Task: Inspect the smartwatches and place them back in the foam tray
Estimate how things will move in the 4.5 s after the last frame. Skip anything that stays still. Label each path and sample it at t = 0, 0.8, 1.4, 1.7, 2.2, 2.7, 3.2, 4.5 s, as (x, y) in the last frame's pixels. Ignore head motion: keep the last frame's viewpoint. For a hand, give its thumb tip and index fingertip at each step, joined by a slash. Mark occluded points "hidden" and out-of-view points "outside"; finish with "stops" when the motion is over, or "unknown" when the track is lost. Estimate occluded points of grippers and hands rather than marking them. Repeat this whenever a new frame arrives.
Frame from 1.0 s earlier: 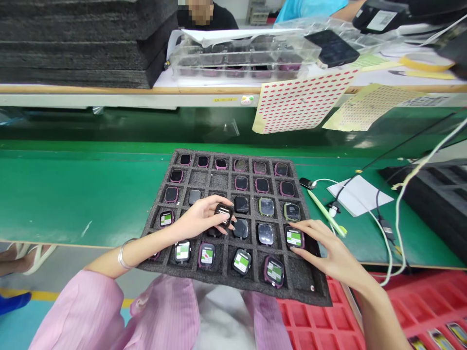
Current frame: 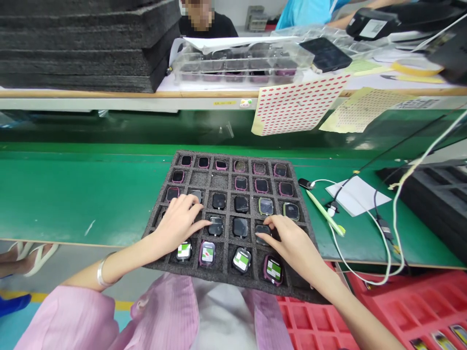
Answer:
black smartwatch: (215, 227) (222, 201) (227, 209) (223, 210) (222, 212) (220, 211) (218, 211) (224, 206)
black smartwatch: (263, 231) (255, 200) (260, 212) (254, 211) (250, 213) stops
left hand: (210, 222)/(204, 211) (229, 190)/(230, 184) (231, 217)/(231, 205) (230, 218)/(235, 200) (229, 218)/(235, 203) (226, 216)/(232, 205) (226, 217)/(232, 205) (227, 212)/(232, 197)
right hand: (259, 230)/(263, 225) (259, 197)/(252, 190) (267, 211)/(251, 200) (261, 208)/(249, 197) (254, 212)/(245, 201) stops

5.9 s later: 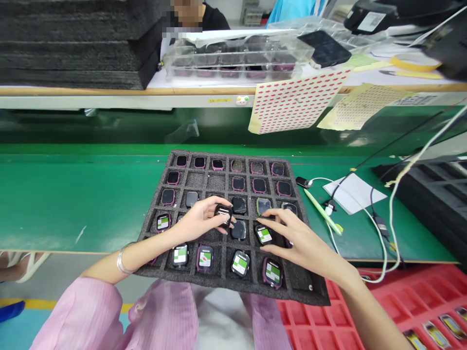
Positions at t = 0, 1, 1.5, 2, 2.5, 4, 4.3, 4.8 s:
black smartwatch: (223, 215) (213, 241) stops
black smartwatch: (263, 234) hidden hidden (271, 252) stops
purple smartwatch: (168, 196) (173, 199) (183, 197) (195, 194) (209, 191) (208, 197) stops
black smartwatch: (239, 230) (243, 222) (227, 260) (245, 209) (246, 203) (242, 206) stops
left hand: (232, 216)/(232, 206) (181, 193)/(174, 194) unknown
right hand: (264, 245)/(256, 222) (235, 225)/(234, 222) (224, 271)/(224, 259) (254, 209)/(235, 191) (254, 199)/(235, 187) (243, 207)/(231, 191) stops

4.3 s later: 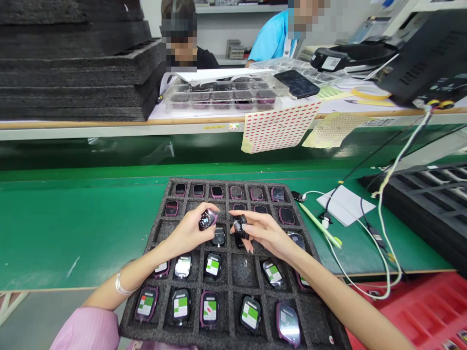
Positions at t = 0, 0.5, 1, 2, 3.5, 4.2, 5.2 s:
purple smartwatch: (207, 220) (206, 219) (207, 216) (212, 225) (192, 209) (191, 212) (191, 214)
black smartwatch: (240, 227) (240, 226) (239, 226) (241, 230) (244, 262) stops
left hand: (214, 225)/(219, 210) (213, 225)/(217, 210) (216, 223)/(217, 205) (216, 229)/(221, 213) (200, 212)/(199, 191) (198, 214)/(200, 199) (198, 217)/(202, 204)
right hand: (242, 226)/(229, 211) (241, 226)/(229, 210) (242, 226)/(229, 210) (238, 233)/(231, 213) (212, 205)/(205, 197) (213, 201)/(205, 196) (209, 209)/(203, 201)

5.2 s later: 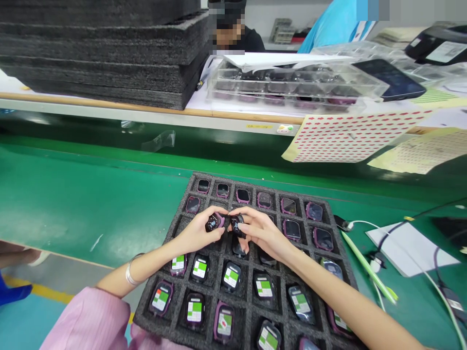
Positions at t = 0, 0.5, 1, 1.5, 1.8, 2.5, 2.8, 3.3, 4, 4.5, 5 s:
black smartwatch: (238, 226) (237, 227) (237, 228) (244, 222) (245, 222) (241, 227) (240, 228) (241, 229) (247, 235) (247, 240) (250, 238)
left hand: (222, 228)/(228, 214) (222, 227)/(228, 213) (219, 225)/(225, 210) (218, 219)/(224, 200) (218, 220)/(225, 203) (221, 226)/(224, 210) (221, 227)/(226, 210) (219, 228)/(225, 212) (229, 233)/(228, 220) unknown
right hand: (238, 225)/(231, 213) (237, 226)/(230, 215) (237, 227)/(228, 216) (246, 224)/(236, 208) (247, 224)/(238, 205) (243, 229)/(234, 215) (243, 229)/(232, 211) (243, 230)/(231, 213) (250, 242)/(233, 222) (255, 258)/(232, 223) (254, 247)/(234, 222)

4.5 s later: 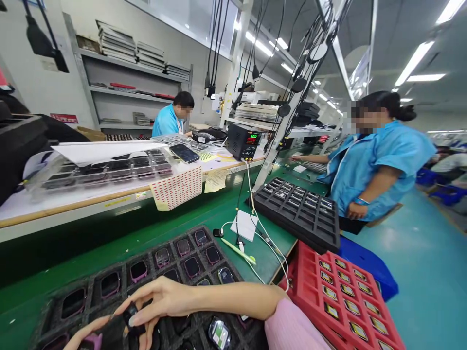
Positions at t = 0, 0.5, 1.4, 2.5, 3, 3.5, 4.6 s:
purple smartwatch: hidden hidden (95, 330) outside outside outside outside
black smartwatch: (131, 317) (132, 312) (126, 302) outside stops
black smartwatch: (163, 311) (163, 311) (163, 311) (163, 311) (163, 311) (167, 307) (162, 283)
right hand: (142, 331)/(113, 312) (135, 319)/(114, 310) (130, 301)/(116, 289) outside (152, 309)/(154, 308) (167, 305)/(165, 298) (164, 283)/(155, 268)

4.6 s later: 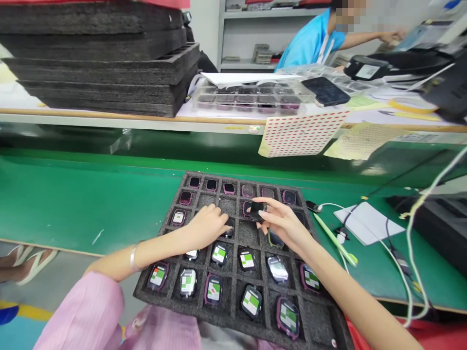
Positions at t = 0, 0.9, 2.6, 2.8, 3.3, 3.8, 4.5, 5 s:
black smartwatch: (228, 227) (240, 209) (230, 209) (230, 213) (229, 213) (229, 212) (234, 214) (232, 209)
left hand: (227, 226)/(222, 225) (245, 212)/(243, 202) (239, 221)/(242, 202) (236, 221)/(243, 204) (236, 219)/(242, 204) (237, 221)/(240, 202) (236, 219)/(240, 204) (238, 213)/(238, 202)

